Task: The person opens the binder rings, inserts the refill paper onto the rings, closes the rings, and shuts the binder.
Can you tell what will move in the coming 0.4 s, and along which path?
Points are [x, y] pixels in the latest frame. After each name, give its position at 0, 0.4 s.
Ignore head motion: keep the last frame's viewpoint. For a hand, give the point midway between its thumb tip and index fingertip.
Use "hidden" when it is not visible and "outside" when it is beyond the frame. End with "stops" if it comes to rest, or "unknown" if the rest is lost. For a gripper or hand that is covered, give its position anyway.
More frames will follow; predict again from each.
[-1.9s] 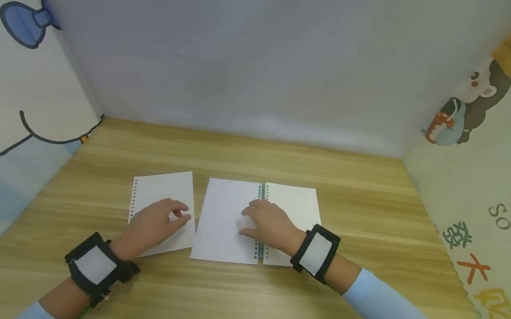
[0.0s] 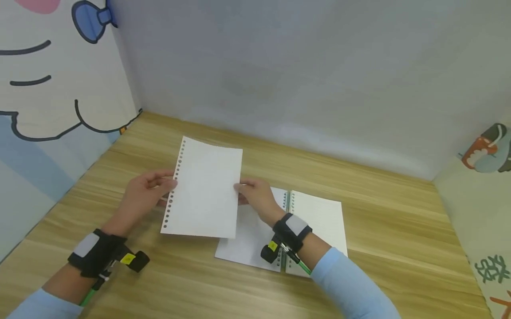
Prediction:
white hole-punched refill sheet: [204, 190] [240, 192]
left hand: [177, 175] [210, 183]
right hand: [233, 183] [266, 184]

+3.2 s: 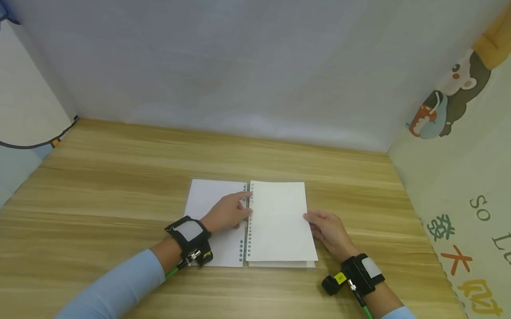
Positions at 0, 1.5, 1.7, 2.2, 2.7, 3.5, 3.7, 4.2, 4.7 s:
left hand: [248, 201] [246, 198] [244, 212] [249, 232] [250, 235] [250, 238] [244, 226] [236, 184] [241, 184]
right hand: [300, 212] [299, 210] [300, 211] [301, 213] [305, 211] [258, 242] [259, 238] [255, 185] [252, 185]

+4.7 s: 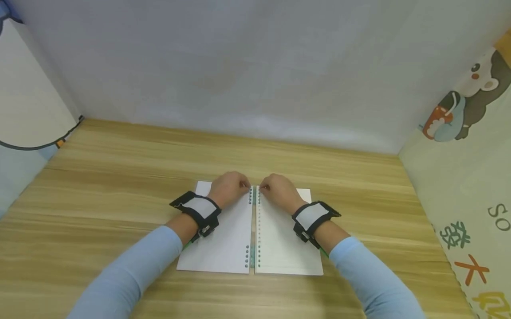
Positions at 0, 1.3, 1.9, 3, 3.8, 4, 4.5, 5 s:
left hand: [247, 186] [251, 186] [251, 186] [250, 193] [249, 200] [250, 200] [249, 202] [243, 242]
right hand: [258, 187] [257, 188] [257, 188] [257, 195] [257, 200] [257, 201] [258, 202] [260, 238]

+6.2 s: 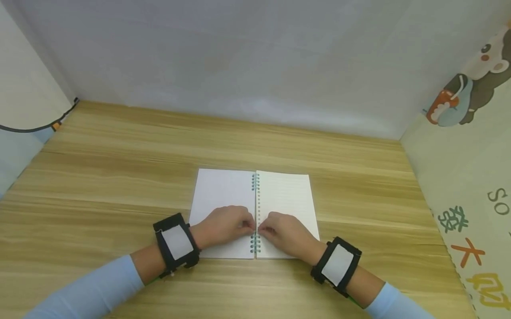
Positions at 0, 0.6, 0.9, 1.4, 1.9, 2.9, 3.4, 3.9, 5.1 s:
left hand: [251, 226] [250, 227] [250, 230] [249, 235] [248, 239] [248, 245] [243, 245] [227, 246] [199, 226]
right hand: [256, 228] [258, 228] [257, 232] [257, 236] [258, 240] [257, 246] [271, 219] [277, 192] [276, 192]

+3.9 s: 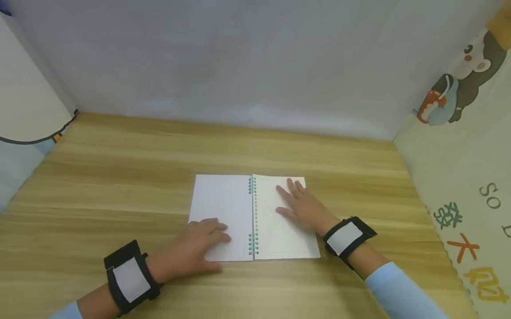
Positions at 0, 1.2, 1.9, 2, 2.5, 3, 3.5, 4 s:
ring binder with purple lettered cover: [253, 216] [251, 215] [251, 215] [251, 215] [251, 214] [259, 214] [269, 211] [278, 209]
left hand: [225, 249] [197, 229] [201, 215] [201, 209] [217, 190] [235, 191] [253, 206] [257, 220]

